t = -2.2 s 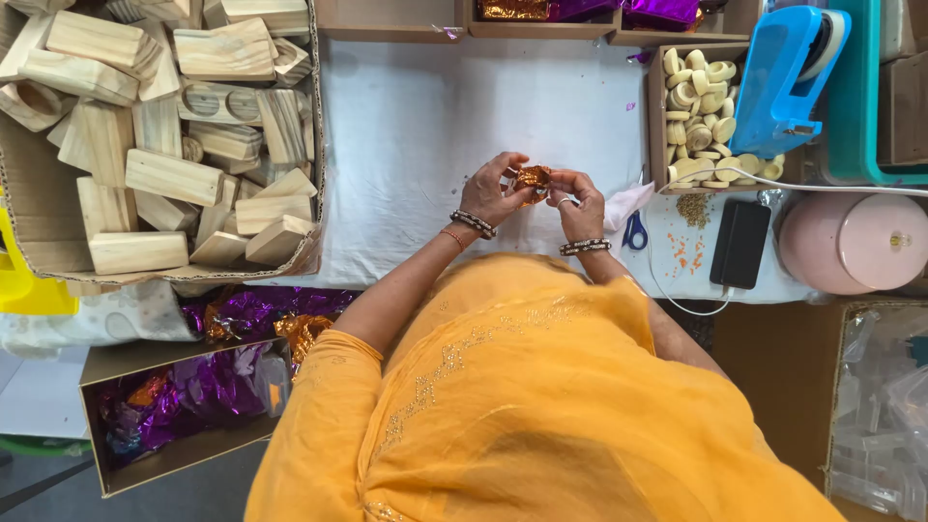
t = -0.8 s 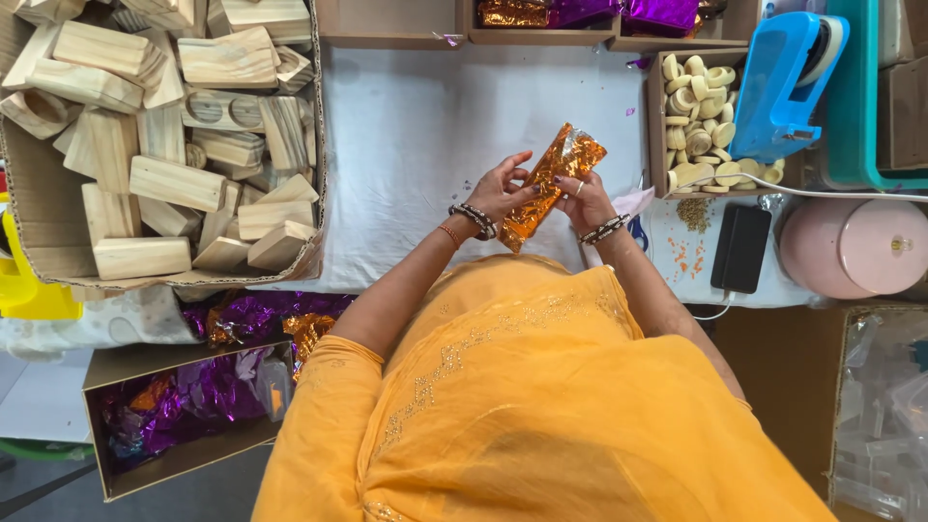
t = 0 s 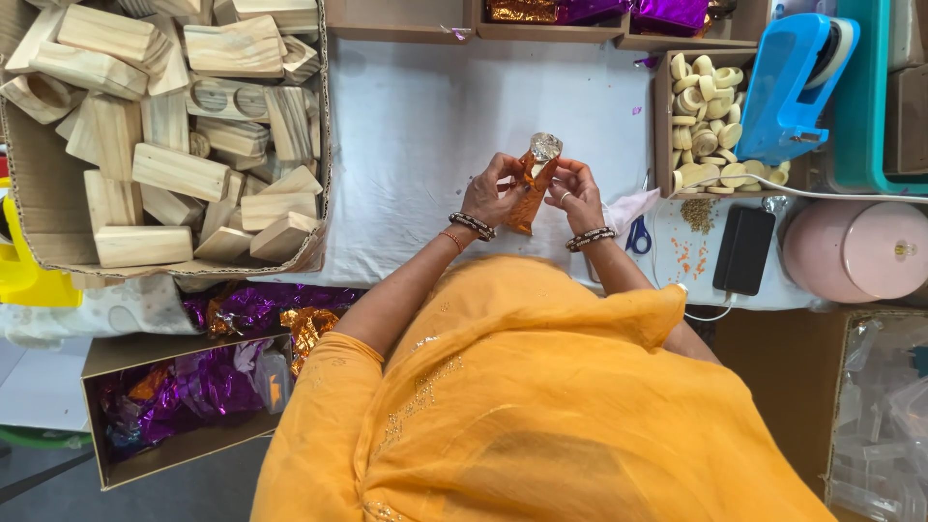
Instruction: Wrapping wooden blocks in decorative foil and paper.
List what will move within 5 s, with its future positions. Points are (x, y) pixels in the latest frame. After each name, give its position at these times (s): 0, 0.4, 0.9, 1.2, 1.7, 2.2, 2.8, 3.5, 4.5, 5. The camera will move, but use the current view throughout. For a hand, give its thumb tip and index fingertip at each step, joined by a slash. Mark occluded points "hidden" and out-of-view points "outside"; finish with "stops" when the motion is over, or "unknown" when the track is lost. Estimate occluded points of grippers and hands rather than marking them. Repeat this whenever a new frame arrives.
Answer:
left hand: (527, 184)/(518, 166) (527, 180)/(530, 170) (527, 184)/(531, 157) (526, 181)/(527, 173) (526, 184)/(520, 174) (526, 187)/(525, 151) (530, 181)/(523, 180) (523, 189)/(525, 184) stops
right hand: (554, 185)/(557, 161) (547, 180)/(549, 175) (541, 186)/(545, 168) (539, 186)/(543, 178) (543, 187)/(552, 162) (537, 187)/(544, 174) (539, 200)/(544, 178) (540, 192)/(546, 183) (539, 186)/(542, 179) (538, 201)/(536, 194)

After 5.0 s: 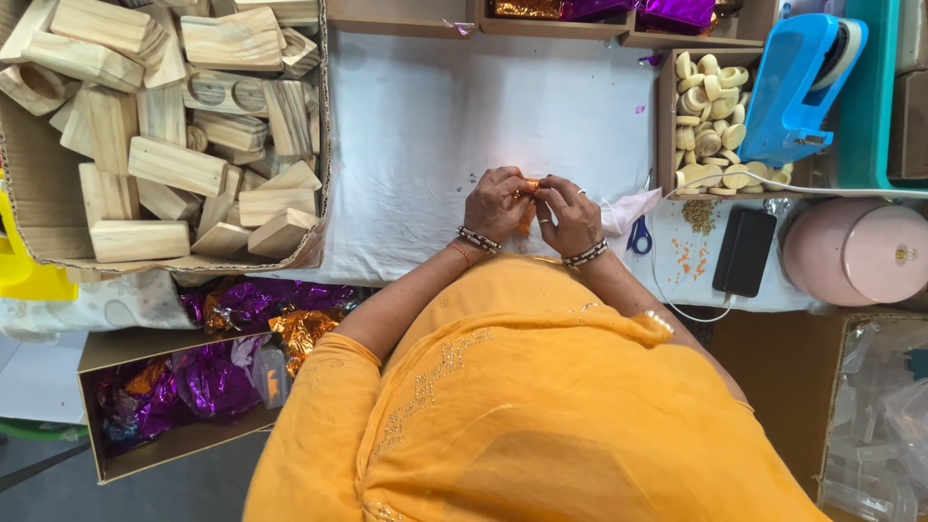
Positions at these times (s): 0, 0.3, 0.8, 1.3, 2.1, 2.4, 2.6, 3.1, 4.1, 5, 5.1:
orange foil-wrapped block: (528, 199) (531, 199) (527, 199) (541, 200) (553, 196) stops
left hand: (529, 197)/(529, 188) (531, 198)/(526, 192) (530, 191)/(523, 172) (537, 196)/(540, 186) (549, 197)/(550, 188) stops
right hand: (541, 199)/(538, 193) (542, 202)/(542, 196) (545, 199)/(545, 187) (570, 180)/(575, 176) (850, 125)/(858, 126) (845, 113)/(845, 120) (860, 107)/(854, 116) (869, 123)/(861, 128) (830, 145)/(832, 148) stops

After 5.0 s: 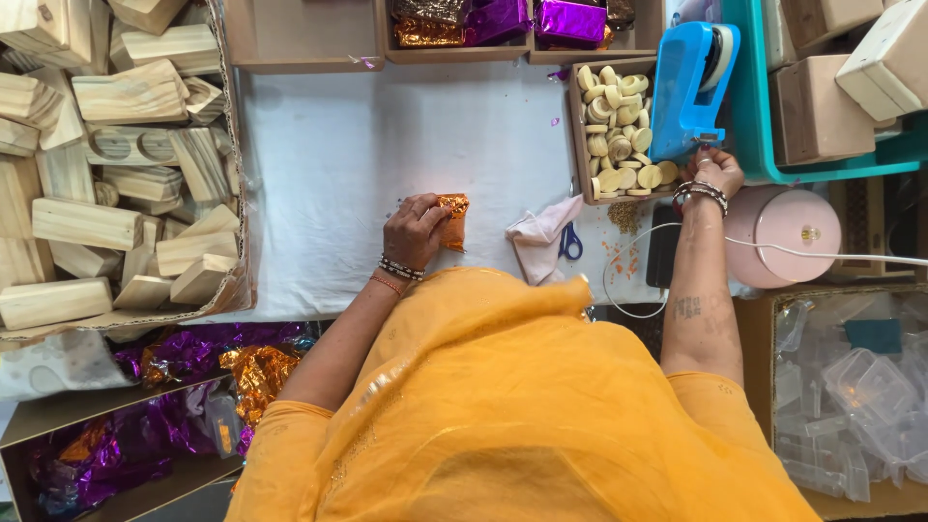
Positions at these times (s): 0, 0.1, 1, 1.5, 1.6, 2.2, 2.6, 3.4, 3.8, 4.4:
orange foil-wrapped block: (452, 219) (452, 218) (454, 222) (451, 223) (451, 223) (453, 221) (447, 221) (407, 190) (429, 184) (441, 196)
pale pink cloth: (542, 235) (542, 235) (542, 235) (542, 235) (542, 235) (542, 235) (542, 235) (603, 265) stops
left hand: (445, 218)/(445, 209) (445, 218)/(445, 209) (451, 220)/(446, 217) (445, 225)/(434, 219) (444, 226)/(438, 219) (444, 230)/(442, 216) (446, 235)/(441, 204) (386, 185)/(377, 182) (406, 189)/(399, 185) (428, 220)/(409, 185)
right hand: (703, 142)/(705, 150) (702, 145)/(706, 150) (472, 212)/(470, 214) (461, 218)/(462, 222) (460, 217)/(462, 223) (461, 222)/(477, 221) (465, 234)/(480, 231) (530, 232)/(537, 225) (493, 227)/(497, 216) (456, 205)/(462, 182)

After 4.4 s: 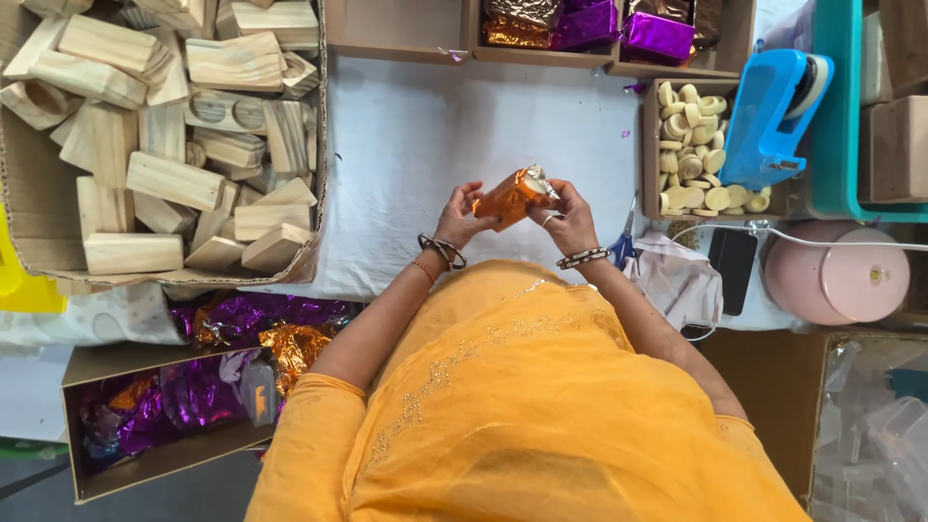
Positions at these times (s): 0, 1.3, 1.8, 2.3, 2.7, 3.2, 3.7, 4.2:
orange foil-wrapped block: (515, 197) (509, 211) (511, 210) (520, 212) (516, 216) (512, 219) (522, 197) (521, 192)
left hand: (497, 220)/(481, 183) (497, 209)/(496, 196) (509, 207)/(508, 189) (510, 210)/(509, 206) (514, 215)/(513, 210) (511, 221)/(504, 204) (517, 197)/(519, 185) (517, 191)/(513, 183)
right hand: (532, 208)/(539, 186) (526, 209)/(525, 202) (521, 210)/(523, 202) (543, 217)/(544, 207) (528, 216)/(529, 208) (526, 221)/(524, 205) (532, 200)/(529, 192) (529, 194)/(532, 183)

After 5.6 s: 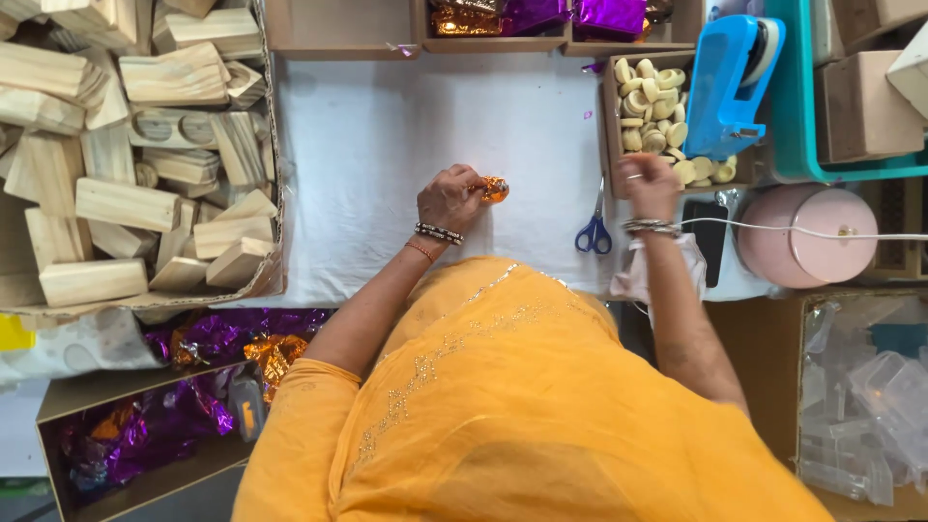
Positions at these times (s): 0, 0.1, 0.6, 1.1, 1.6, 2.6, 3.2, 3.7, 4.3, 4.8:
right hand: (625, 164)/(625, 159) (562, 182)/(562, 177) (486, 196)/(496, 188) (493, 197)/(497, 187) (525, 185)/(522, 180) (755, 116)/(757, 124) (767, 129)/(763, 138) (746, 150)/(749, 151) (741, 159)/(743, 162) (548, 179)/(549, 178)

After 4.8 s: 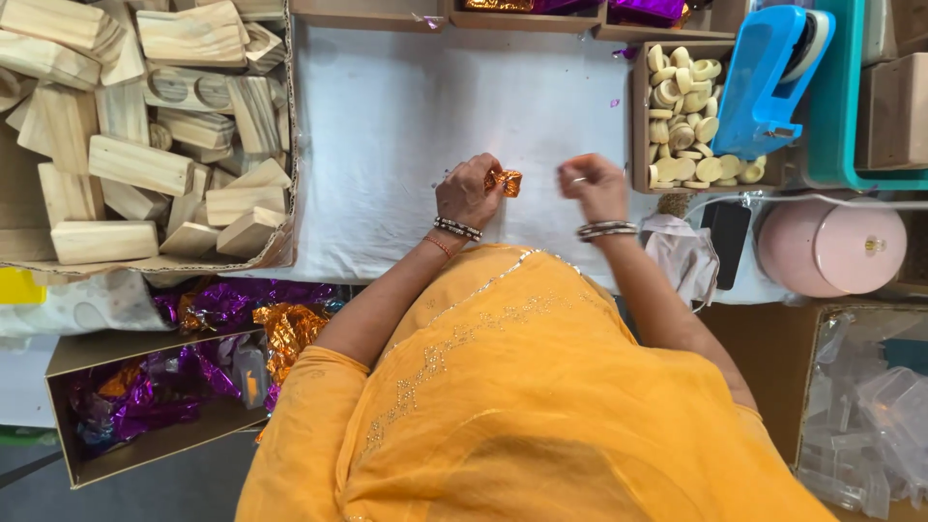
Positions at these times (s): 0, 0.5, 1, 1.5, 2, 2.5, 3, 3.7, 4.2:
orange foil-wrapped block: (506, 183) (494, 182) (498, 181) (497, 181) (497, 183) (500, 183) (502, 183) (496, 171) (496, 161)
left hand: (500, 182)/(496, 171) (498, 183)/(492, 166) (493, 187)/(493, 180) (496, 189)/(496, 179) (492, 181)/(495, 178) (492, 183)/(488, 179) (492, 182)/(488, 179) (492, 183)/(485, 164) (465, 156)/(460, 152)
right hand: (565, 167)/(566, 166) (510, 181)/(510, 181) (506, 181)/(508, 186) (502, 182)/(510, 187) (501, 182)/(512, 187) (503, 184)/(517, 184) (511, 196)/(519, 190) (526, 195)/(525, 191) (540, 173)/(534, 172)

